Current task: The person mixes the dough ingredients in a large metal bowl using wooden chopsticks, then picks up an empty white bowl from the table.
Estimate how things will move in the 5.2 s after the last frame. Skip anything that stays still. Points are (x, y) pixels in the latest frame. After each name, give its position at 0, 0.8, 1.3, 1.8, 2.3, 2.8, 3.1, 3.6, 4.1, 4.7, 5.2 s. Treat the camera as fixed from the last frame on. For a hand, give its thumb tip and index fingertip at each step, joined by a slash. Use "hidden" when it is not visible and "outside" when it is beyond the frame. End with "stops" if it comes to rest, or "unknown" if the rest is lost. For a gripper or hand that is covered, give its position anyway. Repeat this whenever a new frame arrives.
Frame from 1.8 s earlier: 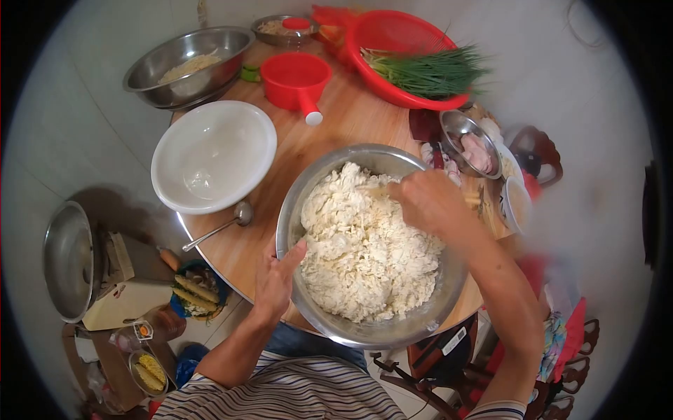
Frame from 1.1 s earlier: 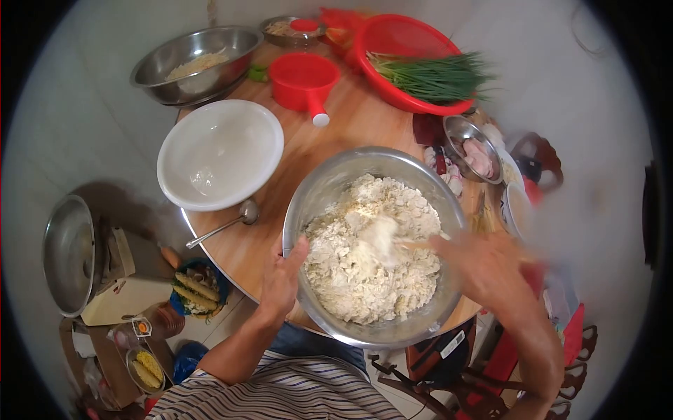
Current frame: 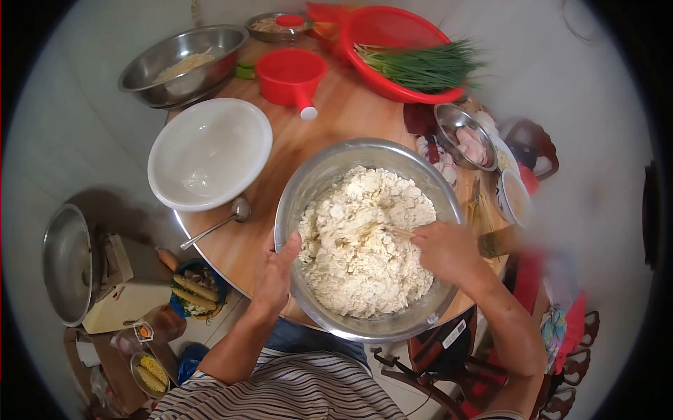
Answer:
pair of wooden chopsticks: (423, 239) (424, 242) (438, 205) (423, 294) (389, 207) (454, 276) (390, 273) (461, 256) (421, 220) (398, 204) (444, 239)
right hand: (427, 249)/(424, 249) (428, 253)/(422, 251) (436, 210)/(436, 212) (432, 302)/(421, 286) (395, 220)/(387, 213) (459, 291)/(451, 279) (394, 280)/(396, 279) (458, 261)/(459, 264) (416, 224)/(420, 226) (395, 206)/(400, 209) (449, 249)/(450, 248)

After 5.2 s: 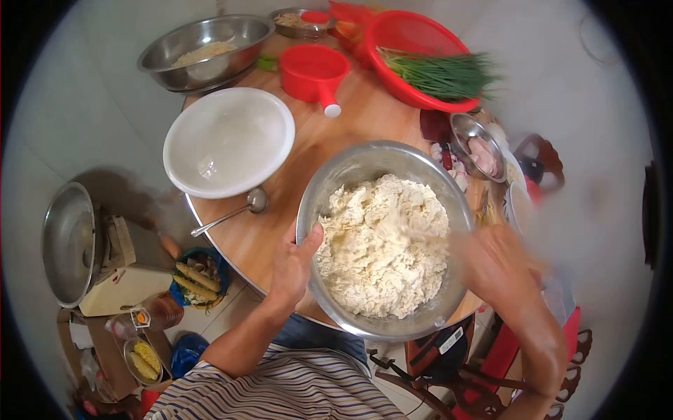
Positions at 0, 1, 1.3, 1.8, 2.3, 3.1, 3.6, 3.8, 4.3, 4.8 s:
pair of wooden chopsticks: (459, 243) (419, 287) (415, 239) (470, 227) (418, 276) (436, 231) (470, 252) (444, 207) (450, 289) (435, 256)
left hand: (318, 226)/(326, 217) (321, 230)/(325, 220) (321, 232)/(326, 219) (324, 232)/(327, 218) (319, 232)/(324, 220) (327, 206)/(332, 194) (325, 206)/(331, 197) (325, 205)/(329, 196) (323, 204)/(330, 197) (326, 209)/(332, 200)
right hand: (463, 252)/(464, 252) (421, 300)/(409, 288) (411, 246)/(409, 244) (472, 234)/(471, 236) (420, 285)/(409, 270) (433, 241)/(431, 237) (468, 261)/(465, 258) (444, 215)/(445, 217) (449, 306)/(440, 277) (436, 260)/(429, 260)

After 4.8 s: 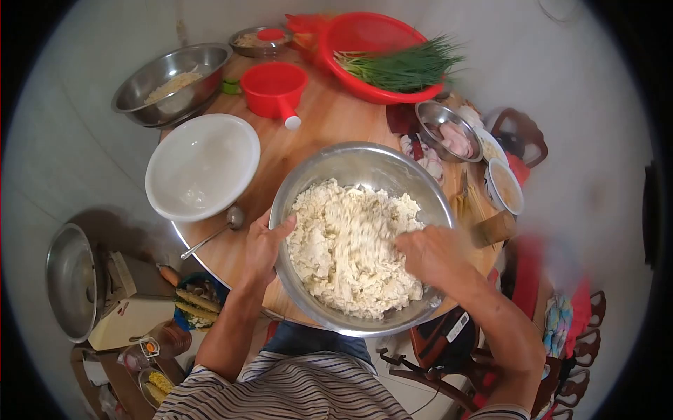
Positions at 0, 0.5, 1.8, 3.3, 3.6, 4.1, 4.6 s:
pair of wooden chopsticks: (410, 245) (415, 204) (429, 219) (401, 230) (435, 277) (398, 265) (439, 242)
left hand: (294, 215)/(300, 206) (294, 214)/(301, 204) (297, 225)/(299, 211) (294, 222)/(299, 209) (291, 219)/(296, 208) (296, 233)/(298, 212) (297, 225)/(300, 211)
right hand: (411, 249)/(405, 250) (413, 209)/(414, 209) (428, 227)/(422, 221) (406, 238)/(405, 234) (438, 290)/(425, 270) (397, 273)/(382, 263) (440, 255)/(438, 249)

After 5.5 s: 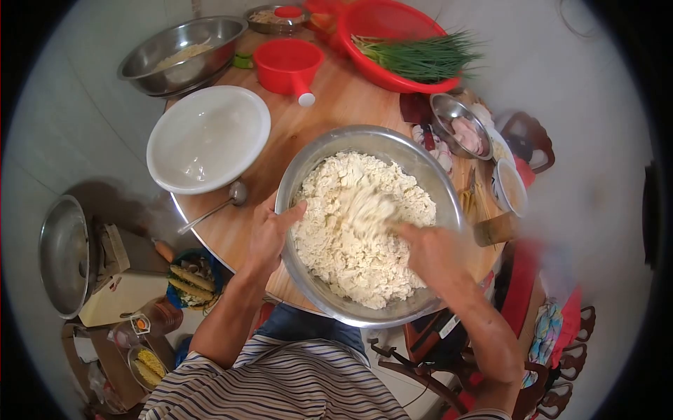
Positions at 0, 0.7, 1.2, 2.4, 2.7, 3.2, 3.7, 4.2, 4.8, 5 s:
pair of wooden chopsticks: (410, 233) (385, 291) (418, 242) (454, 251) (400, 310) (438, 237) (428, 285) (445, 228) (402, 221) (442, 255)
right hand: (417, 244)/(400, 232) (379, 299)/(368, 275) (418, 252)/(412, 249) (454, 262)/(451, 254) (399, 314)/(388, 297) (441, 245)/(433, 239) (423, 296)/(405, 281) (442, 233)/(437, 228) (388, 242)/(394, 242) (447, 263)/(439, 252)

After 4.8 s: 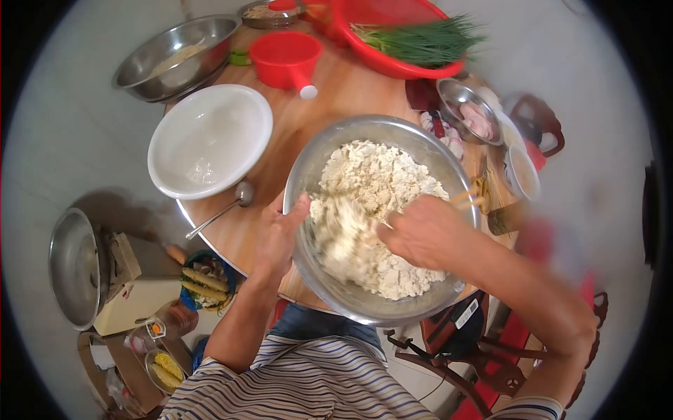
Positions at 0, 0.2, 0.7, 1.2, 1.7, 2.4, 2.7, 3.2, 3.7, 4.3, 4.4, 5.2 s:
pair of wooden chopsticks: (415, 215) (458, 250) (420, 274) (465, 229) (395, 260) (440, 206) (402, 229) (479, 278) (426, 236) (397, 265) (399, 248) (445, 228)
left hand: (307, 194)/(316, 187) (306, 195)/(316, 187) (307, 197)/(316, 188) (308, 197)/(317, 188) (308, 197)/(315, 187) (309, 197)/(316, 187) (309, 197)/(316, 186) (309, 198)/(315, 188) (310, 200)/(315, 189) (309, 215)/(317, 205) (309, 219)/(317, 209) (311, 232)/(318, 219)
right hand: (402, 238)/(408, 238) (463, 258)/(454, 247) (417, 283)/(406, 273) (465, 237)/(460, 236) (385, 274)/(378, 256) (435, 212)/(432, 209) (391, 232)/(393, 229) (483, 294)/(469, 278) (427, 244)/(419, 239) (390, 278)/(379, 263) (390, 252)/(385, 242) (445, 239)/(444, 238)

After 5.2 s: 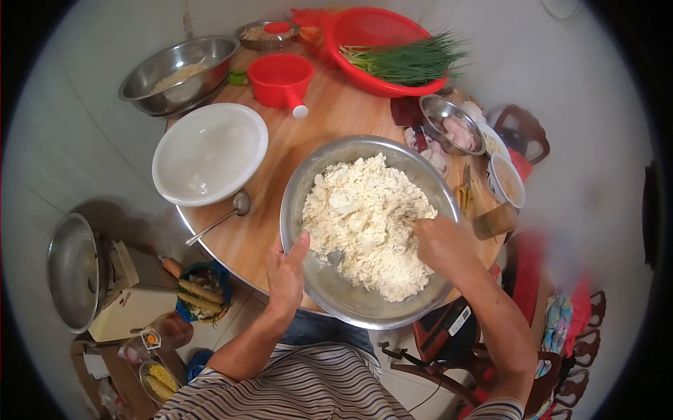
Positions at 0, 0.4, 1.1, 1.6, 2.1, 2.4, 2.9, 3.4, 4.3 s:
pair of wooden chopsticks: (427, 230) (416, 290) (409, 263) (447, 213) (432, 268) (437, 208) (423, 265) (452, 254) (448, 255)
empty white bowl: (210, 154) (210, 154) (210, 154) (210, 154) (210, 154) (210, 154) (210, 154) (210, 154) (196, 130)
left hand: (302, 233)/(309, 223) (299, 232)/(304, 219) (299, 232)/(304, 222) (301, 231)/(306, 221) (300, 224)/(308, 215) (299, 225)/(306, 217) (298, 224)/(306, 219) (175, 217)/(181, 209) (156, 176)/(164, 168)
right hand: (427, 239)/(426, 240) (410, 296)/(402, 281) (413, 265)/(402, 254) (446, 221)/(445, 218) (432, 271)/(420, 259) (436, 217)/(425, 209) (424, 277)/(404, 257) (448, 259)/(446, 256) (445, 257)/(442, 254)

